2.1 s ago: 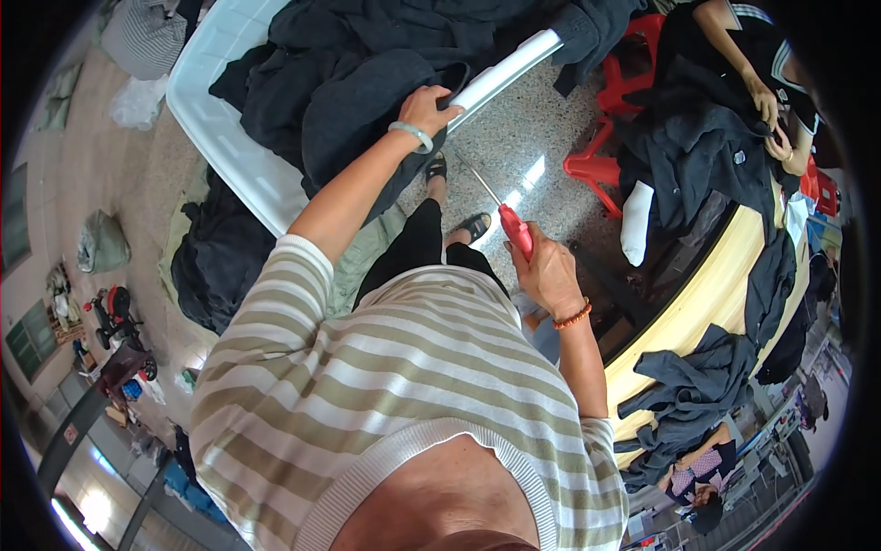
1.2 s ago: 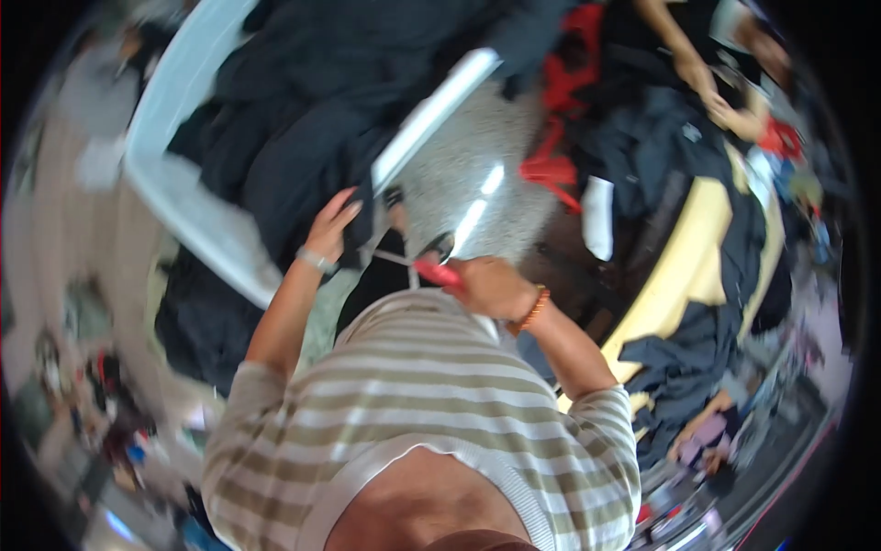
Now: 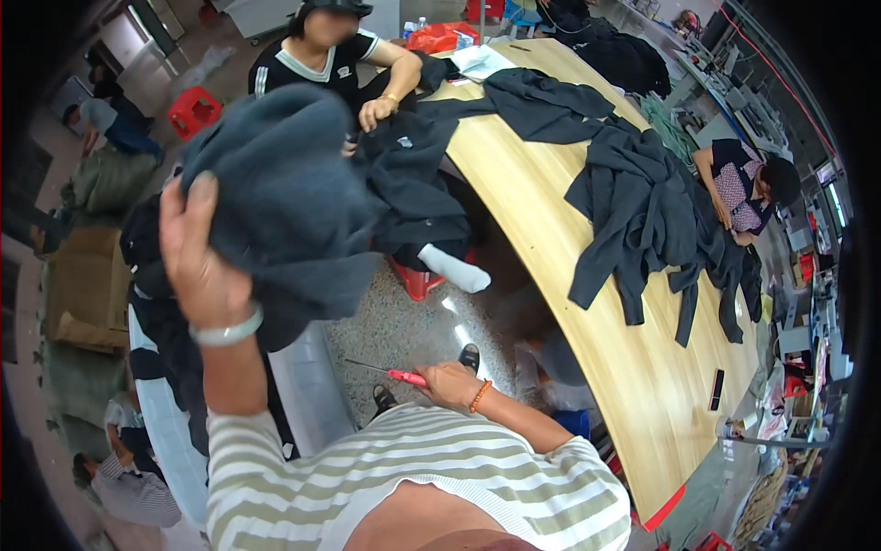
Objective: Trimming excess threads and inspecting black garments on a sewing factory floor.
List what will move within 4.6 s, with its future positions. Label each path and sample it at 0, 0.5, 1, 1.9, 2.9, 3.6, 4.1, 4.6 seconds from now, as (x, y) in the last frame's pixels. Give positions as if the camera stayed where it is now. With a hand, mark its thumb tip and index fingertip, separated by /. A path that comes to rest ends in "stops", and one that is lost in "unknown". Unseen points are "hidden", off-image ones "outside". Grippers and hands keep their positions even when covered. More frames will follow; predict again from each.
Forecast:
red thread-trimming tool with metal rod: (403, 376) (527, 335) (522, 330) (518, 338) (389, 337) (372, 346) (323, 353) (274, 416)
black knit cardigan: (282, 207) (606, 109) (551, 174) (569, 167) (552, 168) stops
black knit cardigan: hidden hidden hidden hidden (214, 286) (197, 312) (219, 422) (228, 449)
left hand: (202, 185)/(200, 165) (633, 3)/outside (489, 248)/(460, 212) (617, 230)/(619, 204) (251, 285)/(237, 283) (218, 334)/(217, 330) (261, 492)/(261, 483) (252, 522)/(248, 515)
right hand: (418, 389)/(423, 380) (531, 348)/(534, 340) (530, 340)/(531, 334) (523, 347)/(523, 340) (389, 345)/(390, 338) (369, 354)/(381, 351) (326, 374)/(330, 363) (291, 425)/(277, 415)

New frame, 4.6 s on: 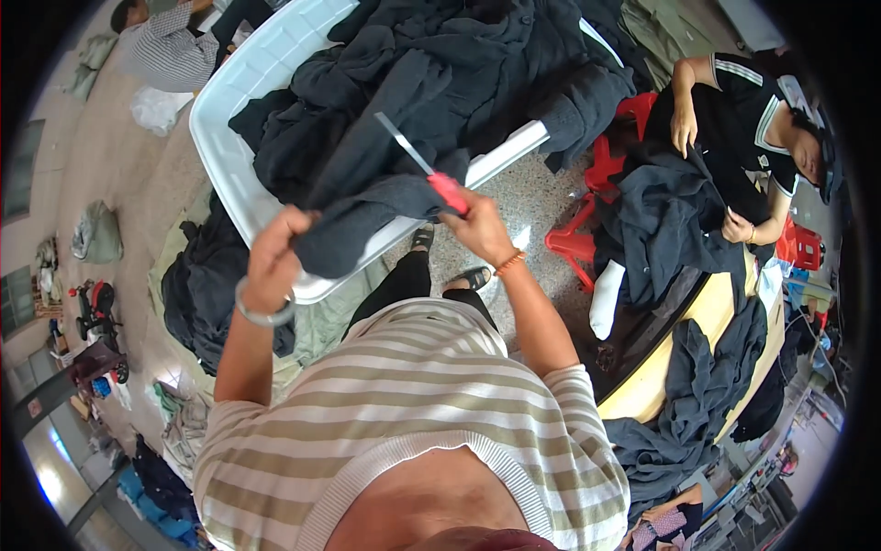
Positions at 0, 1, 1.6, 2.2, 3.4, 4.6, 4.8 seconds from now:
red thread-trimming tool with metal rod: (445, 189) (450, 155) (441, 134) (478, 184) (490, 191) (407, 208) (454, 254)
black knit cardigan: (379, 152) (389, 92) (391, 93) (417, 120) (407, 122) (255, 280) (229, 341)
left hand: (296, 248)/(305, 237) (393, 88)/(381, 84) (393, 93)/(390, 95) (441, 145)/(434, 147) (386, 162)/(389, 155) (167, 287)/(161, 268) (164, 277)/(155, 258)
right hand: (444, 216)/(446, 192) (447, 165)/(464, 154) (438, 147)/(456, 137) (473, 198)/(488, 192) (479, 202)/(490, 193) (412, 220)/(417, 211) (334, 234)/(329, 221)

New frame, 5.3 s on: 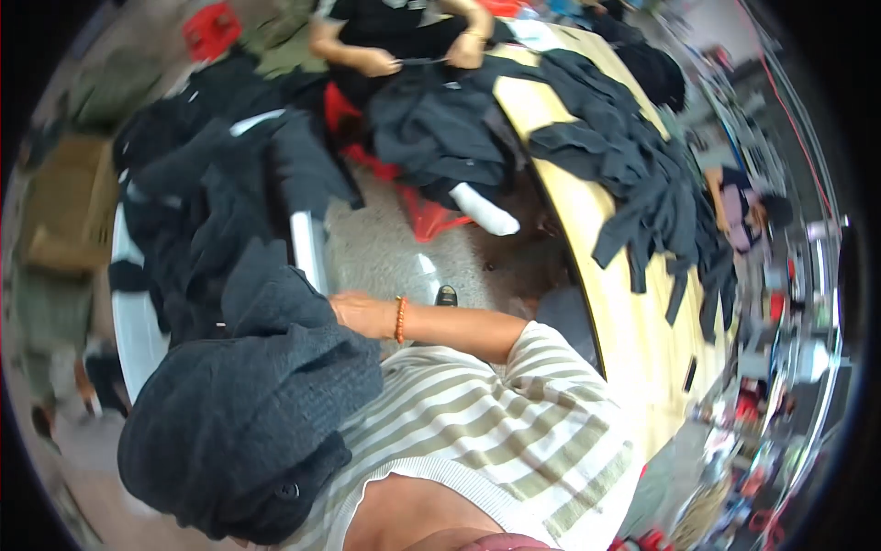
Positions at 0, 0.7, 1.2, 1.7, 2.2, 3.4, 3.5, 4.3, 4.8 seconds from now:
red thread-trimming tool with metal rod: (519, 287) (682, 224) (683, 245) (598, 218) (426, 200) (287, 233) (285, 219) (281, 222) (276, 243)
black knit cardigan: (248, 406) (652, 141) (658, 174) (620, 143) (620, 143) hidden hidden hidden hidden
black knit cardigan: hidden hidden hidden hidden (215, 232) (226, 280) (226, 293) (226, 267) (233, 280)
left hand: (169, 335)/(147, 314) (673, 92)/(681, 86) (692, 117)/(691, 111) (445, 154)/(434, 154) (246, 210)/(224, 204) (223, 289)/(237, 287) (212, 318)/(223, 317) (222, 262)/(232, 255) (233, 286)/(221, 290)
right hand: (326, 330)/(321, 324) (675, 213)/(669, 214) (675, 241)/(672, 237) (591, 224)/(586, 212) (430, 214)/(415, 197) (294, 237)/(289, 226) (289, 227)/(286, 214) (285, 229)/(288, 216) (282, 249)/(279, 237)

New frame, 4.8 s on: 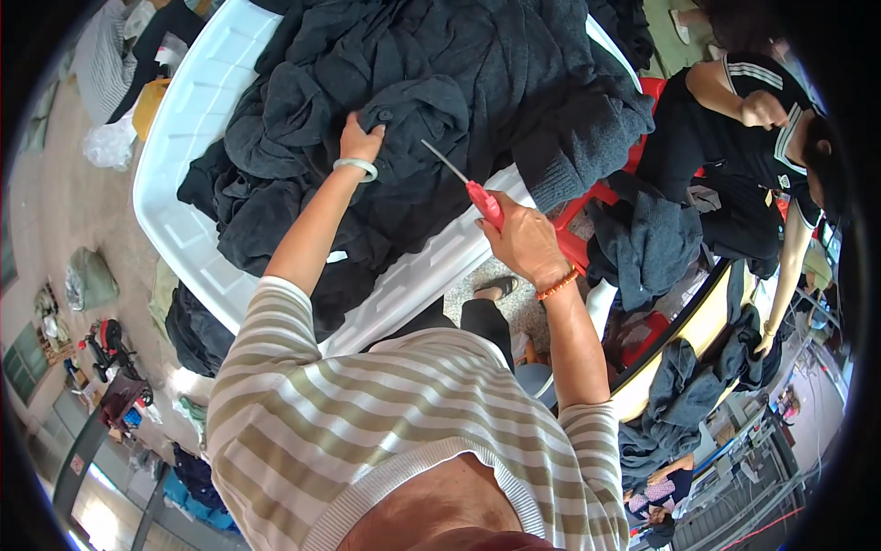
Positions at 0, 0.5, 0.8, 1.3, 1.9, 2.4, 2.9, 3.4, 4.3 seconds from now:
red thread-trimming tool with metal rod: (483, 202) (519, 237) (533, 243) (503, 249) (540, 345) (510, 391) (531, 345) (525, 328) hidden
black knit cardigan: (385, 117) (411, 104) (423, 121) (396, 122) (386, 270) (384, 197) (453, 204) (433, 161) (522, 367)
left hand: (380, 126)/(362, 110) (467, 106)/(461, 77) (468, 96)/(473, 90) (422, 115)/(432, 120) (360, 363)/(403, 364) (416, 291)/(428, 269) (504, 417)/(492, 392) (430, 154)/(431, 164) (525, 492)/(546, 483)
right hand: (482, 221)/(492, 199) (513, 255)/(526, 234) (521, 260)/(538, 251) (497, 272)/(509, 256) (526, 360)/(541, 348) (502, 409)/(515, 394) (513, 354)/(522, 356) (506, 337)/(512, 342) (593, 417)/(589, 409)

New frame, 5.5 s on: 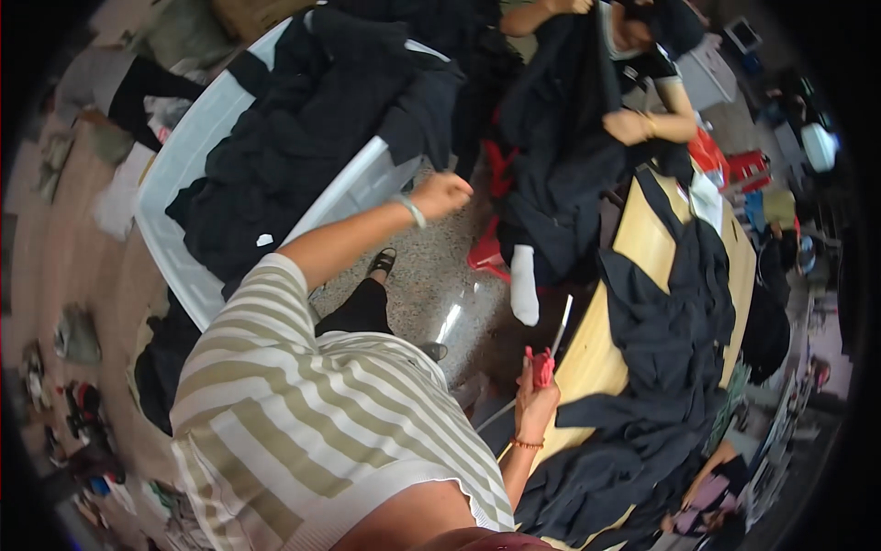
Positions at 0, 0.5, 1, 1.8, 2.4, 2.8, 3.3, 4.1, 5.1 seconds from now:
red thread-trimming tool with metal rod: (542, 368) (444, 217) (426, 198) (352, 209) (301, 185) (201, 253) (216, 172) (339, 254) (307, 266)
black knit cardigan: hidden (349, 120) (358, 118) (290, 214) (246, 235) (145, 330) (123, 322) (288, 229) (281, 224)
left hand: (476, 213)/(478, 208) (379, 109)/(370, 113) (366, 105)/(362, 106) (281, 279)/(259, 279) (171, 348)/(152, 318) (85, 359)/(73, 346) (25, 328)/(17, 318) (224, 198)/(220, 188) (284, 215)/(290, 215)
right hand: (532, 368)/(537, 366) (426, 223)/(433, 232) (412, 203)/(421, 214) (346, 231)/(354, 224) (303, 213)/(303, 192) (204, 292)/(194, 267) (215, 216)/(210, 210) (330, 278)/(340, 280) (307, 283)/(319, 271)

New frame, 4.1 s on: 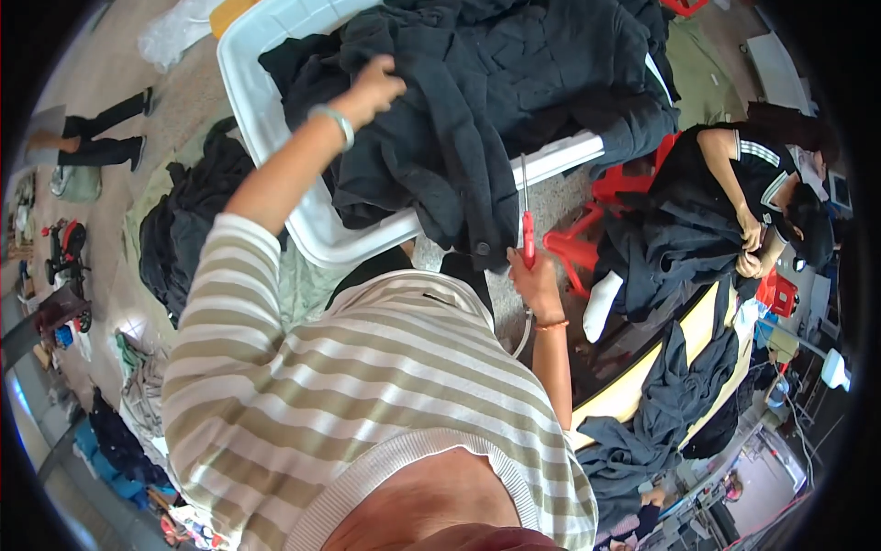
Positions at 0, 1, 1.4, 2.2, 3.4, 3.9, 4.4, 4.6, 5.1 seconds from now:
red thread-trimming tool with metal rod: (529, 236) (502, 238) (518, 286) (542, 338) (554, 245) (567, 230) (583, 244) (599, 239) (610, 229)
black knit cardigan: (434, 145) (422, 131) (418, 139) (418, 146) (425, 115) (319, 133) (224, 164) (313, 130) hidden
left hand: (395, 82)/(386, 63) (461, 141)/(466, 144) (476, 170)/(479, 176) (485, 231)/(472, 227) outside unknown
right hand: (510, 255)/(514, 260) (499, 260)/(513, 250) (519, 304)/(529, 289) (544, 353)/(550, 344) (545, 253)/(545, 242) (560, 240)/(558, 224) (577, 253)/(579, 255) (585, 252)/(593, 261) (605, 233)/(601, 242)

